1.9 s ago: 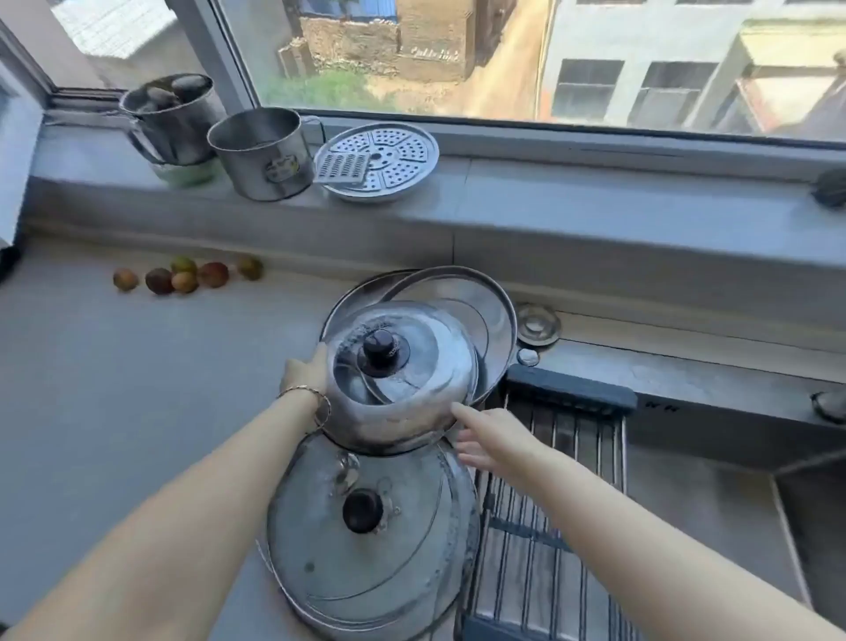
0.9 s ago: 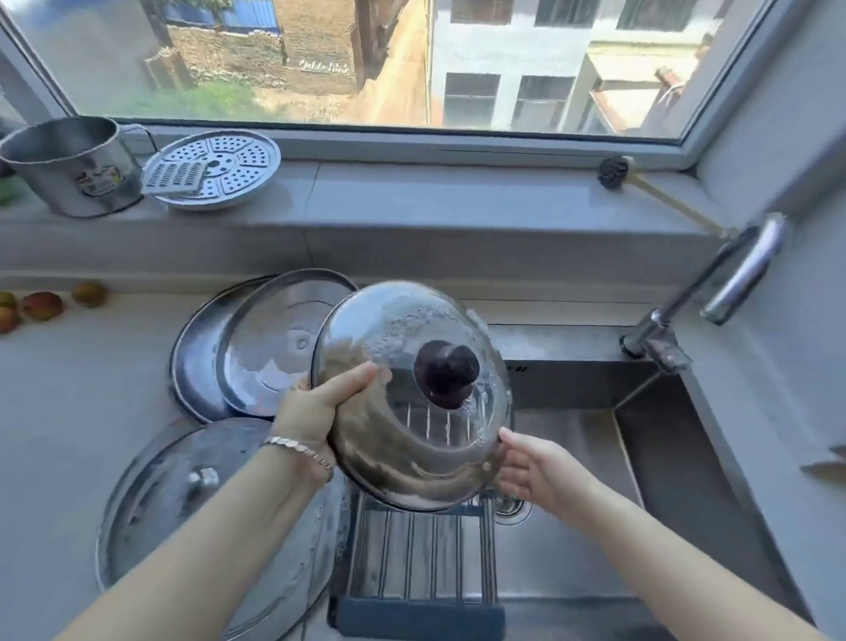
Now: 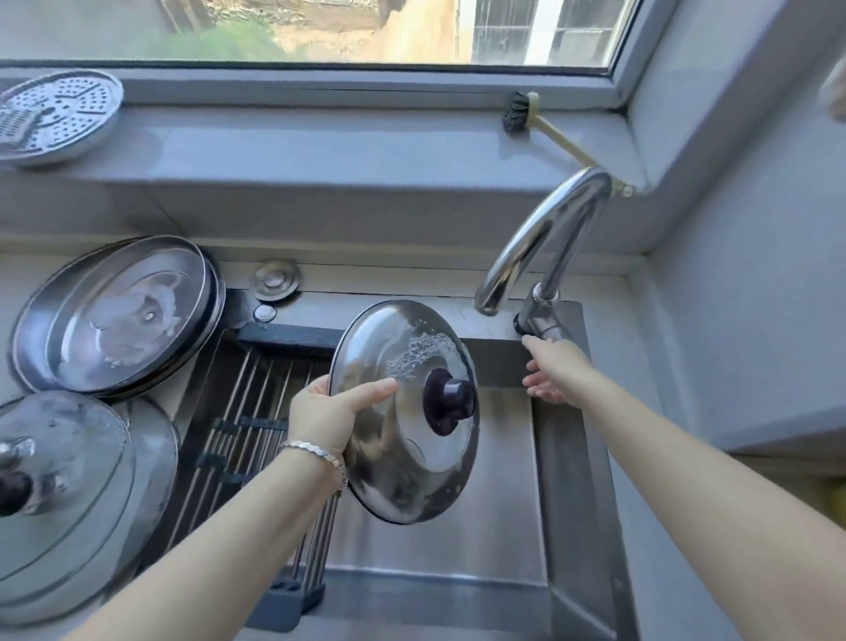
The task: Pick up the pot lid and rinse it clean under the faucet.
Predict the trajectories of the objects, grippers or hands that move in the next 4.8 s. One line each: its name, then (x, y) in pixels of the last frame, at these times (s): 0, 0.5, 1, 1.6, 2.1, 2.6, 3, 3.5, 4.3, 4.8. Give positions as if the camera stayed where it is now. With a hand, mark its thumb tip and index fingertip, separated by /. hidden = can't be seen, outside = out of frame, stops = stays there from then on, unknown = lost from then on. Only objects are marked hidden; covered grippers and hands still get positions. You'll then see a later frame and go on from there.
steel-rimmed domed pot lid with dark knob: (404, 411) (416, 400) (420, 408) (414, 438) (426, 423) (408, 430) (419, 425) (412, 416) (395, 374) (367, 359)
chrome faucet lever handle: (549, 333) (557, 339) (557, 339) (556, 349) stops
left hand: (399, 386)/(375, 376) (406, 373)/(380, 364) (406, 380)/(385, 370) (356, 355)/(341, 421) (325, 353)/(366, 391) (336, 357)/(368, 412) (345, 358)/(370, 419) (336, 350)/(376, 396) (289, 332)/(340, 356) (255, 335)/(299, 361)
right hand: (526, 337)/(527, 363) (552, 351)/(539, 368) (548, 359)/(539, 374) (421, 313)/(447, 291) (332, 378)/(360, 311) (416, 301)/(417, 298) (364, 341)/(425, 299) (354, 345)/(375, 286) (369, 434)/(385, 380) (434, 368)/(469, 340)

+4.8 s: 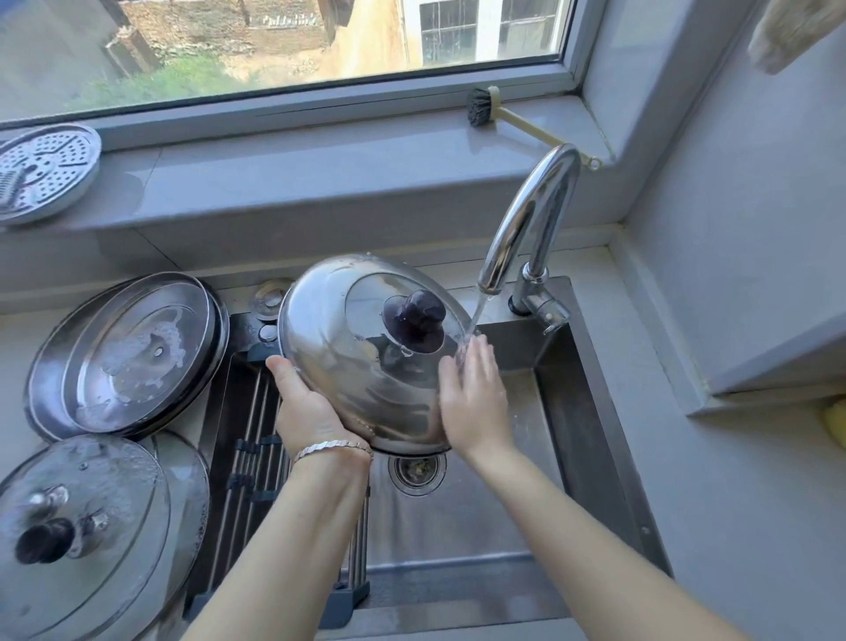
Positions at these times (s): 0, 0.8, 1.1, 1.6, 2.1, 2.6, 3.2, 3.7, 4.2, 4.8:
steel-rimmed domed pot lid with dark knob: (379, 354) (432, 415) (459, 448) (450, 440) (429, 419) (449, 425) (437, 413) (455, 405) (443, 417) (413, 432)
left hand: (273, 346)/(317, 365) (320, 355)/(369, 373) (371, 363)/(405, 383) (364, 357)/(390, 399) (365, 346)/(385, 406) (489, 426)/(470, 430) (323, 385)/(372, 396) (352, 383)/(398, 393) (334, 390)/(387, 405) (367, 395)/(372, 392)
right hand: (443, 353)/(470, 324) (497, 331)/(489, 320) (380, 357)/(370, 360) (410, 330)/(405, 332) (487, 350)/(479, 386) (511, 399)/(496, 396) (530, 411)/(503, 381) (378, 474)/(374, 396) (399, 484)/(380, 408) (419, 458)/(411, 412)

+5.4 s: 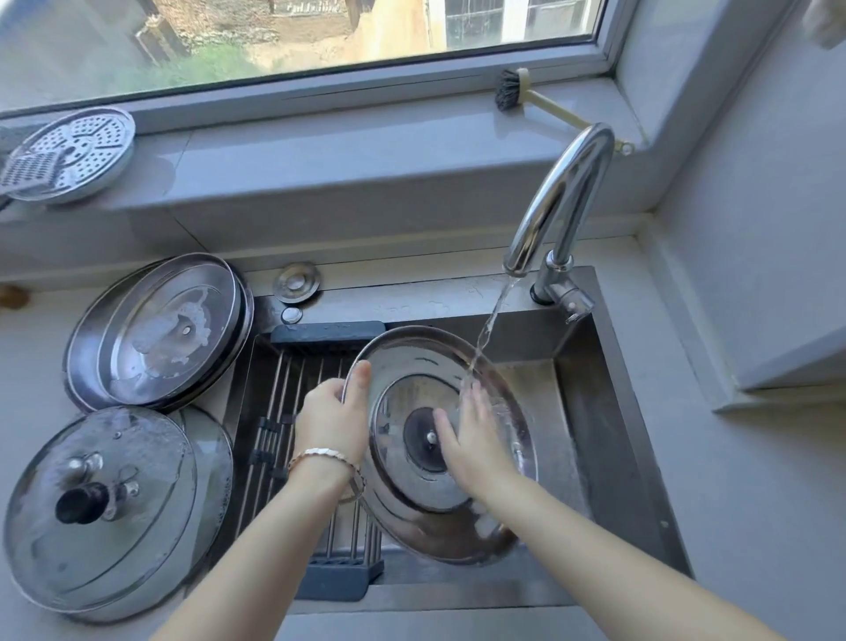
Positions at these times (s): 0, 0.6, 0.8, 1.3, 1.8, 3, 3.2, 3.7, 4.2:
steel-rimmed domed pot lid with dark knob: (440, 443) (480, 418) (472, 418) (441, 373) (480, 383) (411, 346) (440, 405) (482, 393) (458, 405)
left hand: (366, 354)/(351, 408) (365, 352)/(369, 408) (359, 352)/(370, 406) (369, 321)/(384, 375) (378, 336)/(391, 381) (320, 318)/(341, 360) (356, 322)/(358, 377) (401, 430)/(430, 440) (332, 371)/(367, 367)
right hand: (437, 407)/(466, 374) (392, 387)/(403, 327) (371, 434)/(369, 362) (439, 388)/(485, 384) (398, 364)/(407, 307) (526, 424)/(510, 385) (523, 406)/(495, 424) (552, 310)/(543, 297) (550, 390)/(546, 386)

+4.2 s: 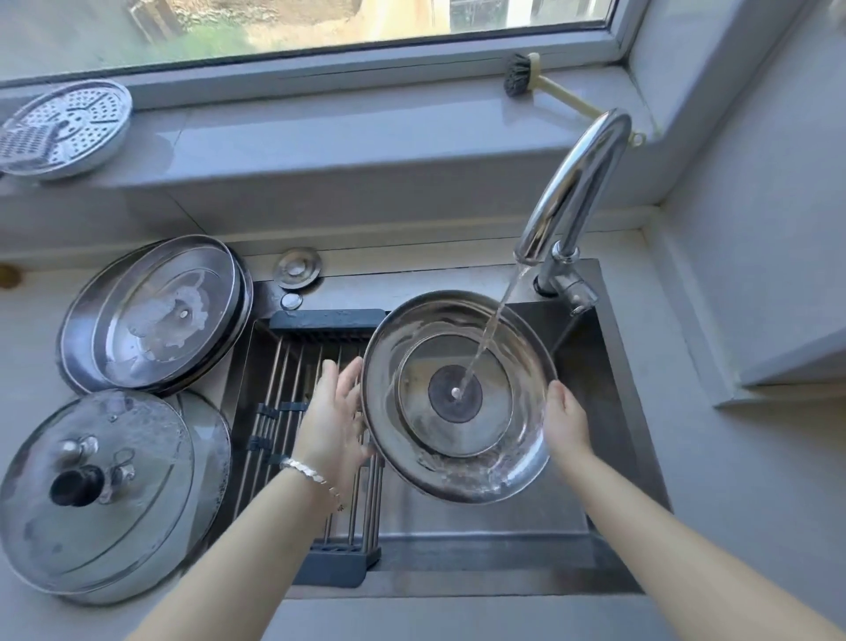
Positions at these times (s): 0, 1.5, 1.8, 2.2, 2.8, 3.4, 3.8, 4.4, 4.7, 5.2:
steel-rimmed domed pot lid with dark knob: (459, 395) (483, 367) (529, 349) (520, 351) (414, 413) (495, 376) (431, 408) (458, 436) (438, 433) (410, 464)
left hand: (335, 357)/(369, 354) (380, 385)/(415, 396) (451, 360)/(486, 369) (421, 333)/(431, 348) (354, 350)/(366, 374) (518, 328)/(491, 347) (447, 348)/(419, 364) (368, 369)/(390, 433) (348, 450)/(352, 436) (273, 462)/(283, 454)
right hand: (552, 381)/(547, 378) (561, 299)/(549, 317) (591, 259)/(584, 301) (644, 322)/(621, 359) (488, 377)/(480, 404) (550, 339)/(567, 315) (522, 326)/(541, 298) (483, 391)/(490, 406) (464, 381)/(469, 395) (398, 413)/(419, 413)

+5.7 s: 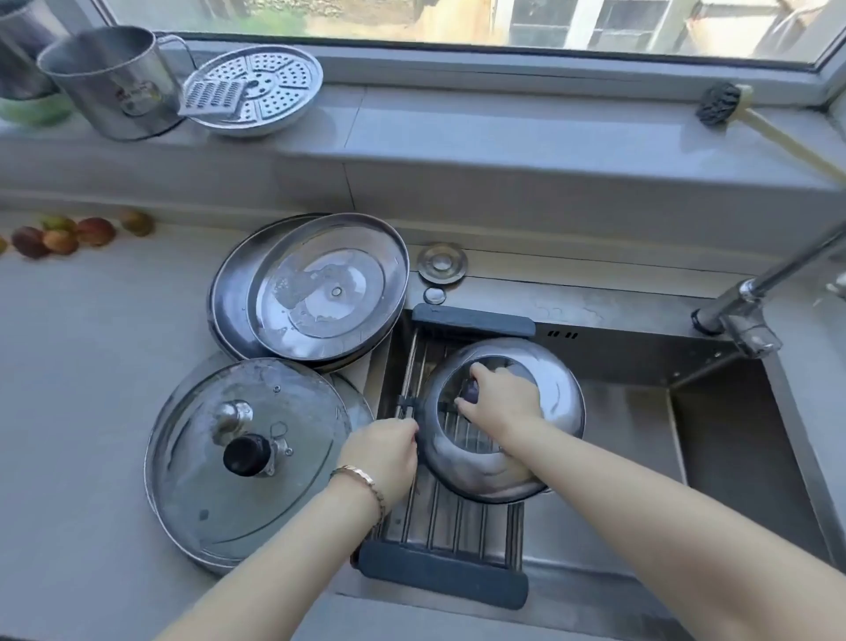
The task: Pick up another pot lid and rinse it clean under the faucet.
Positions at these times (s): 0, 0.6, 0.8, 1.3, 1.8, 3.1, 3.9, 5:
steel-rimmed domed pot lid with dark knob: (501, 419) (479, 412) stops
glass pot lid with black knob: (249, 460) (249, 460) (249, 460) (258, 455) (302, 466) (693, 407) (725, 410) (725, 426)
chrome faucet lever handle: (751, 344) (751, 344) (751, 344) (751, 344) (751, 344) (765, 336) (765, 342) (815, 347)
left hand: (408, 431)/(413, 427) (403, 418)/(404, 387) (408, 415)/(401, 386) (267, 443)/(251, 419) (308, 437)/(283, 433) (634, 315)/(661, 366) (666, 315)/(688, 364) (676, 342)/(714, 395)
right hand: (457, 391)/(474, 377) (458, 413)/(455, 368) (461, 403)/(473, 374) (335, 436)/(331, 445) (385, 385)/(381, 397) (746, 332)/(729, 356) (753, 356)/(727, 377) (687, 316)/(696, 297)

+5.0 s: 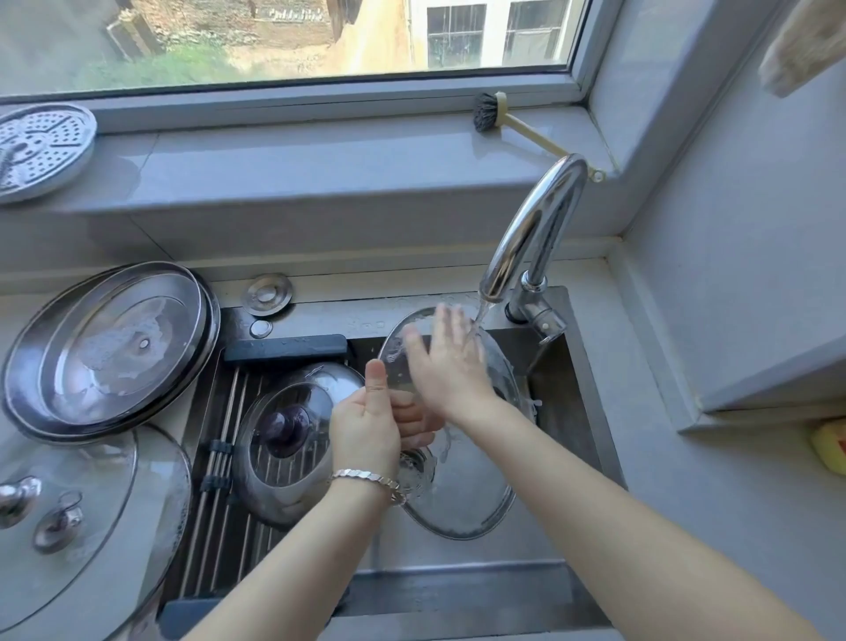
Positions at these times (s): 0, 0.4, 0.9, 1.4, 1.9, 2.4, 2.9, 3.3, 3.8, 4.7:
glass pot lid with black knob: (449, 423) (451, 425) (461, 415) (433, 372) (402, 357) (418, 375) (448, 419) (450, 425) (426, 400) (436, 431)
left hand: (377, 354)/(415, 399) (389, 362)/(422, 405) (378, 351)/(420, 397) (336, 341)/(384, 369) (298, 351)/(349, 366) (310, 361)/(362, 381) (344, 352)/(377, 395) (370, 347)/(405, 392) (337, 337)/(375, 374) (344, 363)/(385, 400)
right hand: (410, 324)/(442, 300) (434, 309)/(481, 323) (423, 313)/(442, 290) (415, 421)/(417, 370) (435, 402)/(461, 348) (425, 422)/(441, 352) (455, 331)/(456, 295) (407, 359)/(425, 322) (450, 366)/(465, 348) (470, 362)/(475, 398)

